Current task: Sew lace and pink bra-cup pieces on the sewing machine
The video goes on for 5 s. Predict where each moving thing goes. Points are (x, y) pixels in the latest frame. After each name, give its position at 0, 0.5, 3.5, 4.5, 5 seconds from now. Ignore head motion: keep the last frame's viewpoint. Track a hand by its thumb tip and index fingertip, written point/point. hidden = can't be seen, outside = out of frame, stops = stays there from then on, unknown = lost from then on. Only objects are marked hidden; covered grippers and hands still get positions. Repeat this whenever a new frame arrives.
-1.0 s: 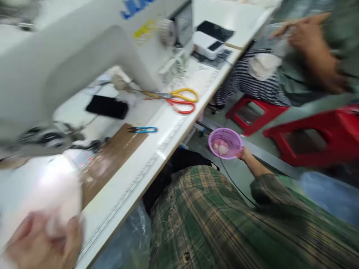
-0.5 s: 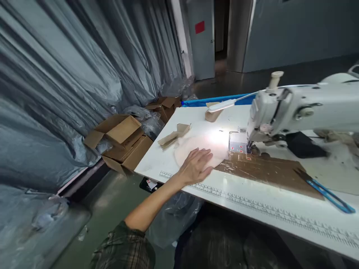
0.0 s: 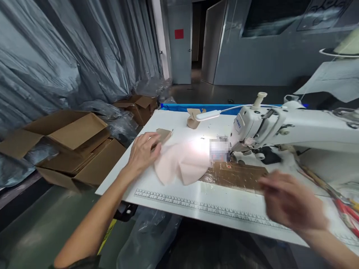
folded khaki fabric piece: (163, 135) (149, 124) hidden hidden hidden
beige bra-cup fabric piece: (194, 118) (193, 120) (216, 167) stops
clear plastic bag with teal fabric: (149, 238) (149, 238) outside hidden hidden
left hand: (162, 144)/(164, 137) (155, 135)/(155, 129) unknown

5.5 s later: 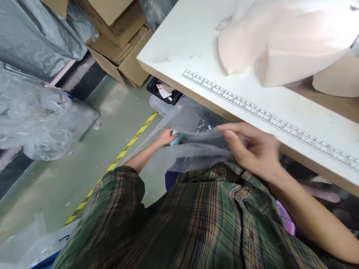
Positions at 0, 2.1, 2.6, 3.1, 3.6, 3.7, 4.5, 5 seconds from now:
beige bra-cup fabric piece: (338, 79) (338, 79) (338, 79) (338, 79) (348, 110) (349, 112) outside outside
clear plastic bag with teal fabric: (188, 140) (212, 138) (222, 130) (238, 117) stops
right hand: (228, 136)/(218, 129) (231, 143)/(234, 142) outside outside outside outside outside unknown

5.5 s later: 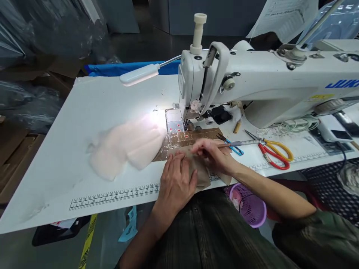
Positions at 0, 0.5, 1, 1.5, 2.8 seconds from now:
folded khaki fabric piece: (199, 172) (196, 174) (196, 169) (198, 164) (202, 165)
beige bra-cup fabric piece: (224, 176) (222, 173) (221, 169) (219, 166) (223, 164)
marking pen: (229, 145) (216, 153) (221, 150) (240, 155) (255, 156)
left hand: (194, 170)/(190, 159) (191, 169)/(188, 163) (192, 169)/(189, 162) (205, 183)/(205, 162) (206, 182)/(205, 163)
right hand: (200, 144)/(192, 148) (194, 152)/(193, 159) (200, 149)/(200, 158) (217, 153)/(214, 161) (238, 137)/(234, 138)

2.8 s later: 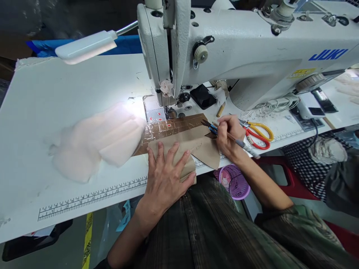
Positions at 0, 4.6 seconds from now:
folded khaki fabric piece: (184, 155) (142, 127)
beige bra-cup fabric piece: (206, 152) (134, 110)
marking pen: (237, 140) (229, 103)
right hand: (220, 122)/(217, 124) (165, 136)/(159, 134)

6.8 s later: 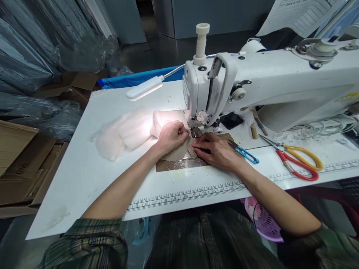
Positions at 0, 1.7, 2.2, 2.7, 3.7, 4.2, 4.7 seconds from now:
folded khaki fabric piece: (181, 148) (180, 102) stops
beige bra-cup fabric piece: (164, 121) (171, 117) (173, 114) stops
stack of pale pink fabric pieces: (123, 133) (123, 133) (133, 133) (124, 140) (127, 137) (131, 138) (125, 138)
left hand: (184, 134)/(181, 137) (183, 138)/(183, 125) (122, 131)/(121, 129) (110, 134)/(110, 125) (125, 140)/(118, 130) (114, 134)/(108, 127) (101, 131)/(106, 132)

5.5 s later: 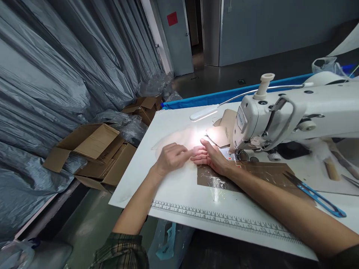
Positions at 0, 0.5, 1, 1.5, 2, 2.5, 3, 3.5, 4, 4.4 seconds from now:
stack of pale pink fabric pieces: (177, 142) (187, 143) stops
sheer lace mesh piece: (196, 153) (203, 164) (254, 190) (252, 179) (242, 176) (232, 169) (235, 168) (236, 174) (244, 175) (232, 173)
left hand: (189, 156)/(193, 156) (185, 149)/(186, 147) (183, 147)/(184, 144) (225, 143)/(223, 148) (232, 171)/(229, 172) (221, 158)/(218, 159) (215, 151)/(210, 157) (226, 162)/(217, 165) (237, 192)/(238, 173) (231, 168)/(228, 164)
right hand: (199, 141)/(195, 150) (196, 161)/(194, 157) (252, 186)/(243, 186) (249, 170)/(244, 171) (250, 179)/(242, 174) (244, 161)/(246, 165) (250, 157)/(251, 167) (254, 191)/(249, 184) (255, 169)/(258, 167) (242, 169)/(233, 166)

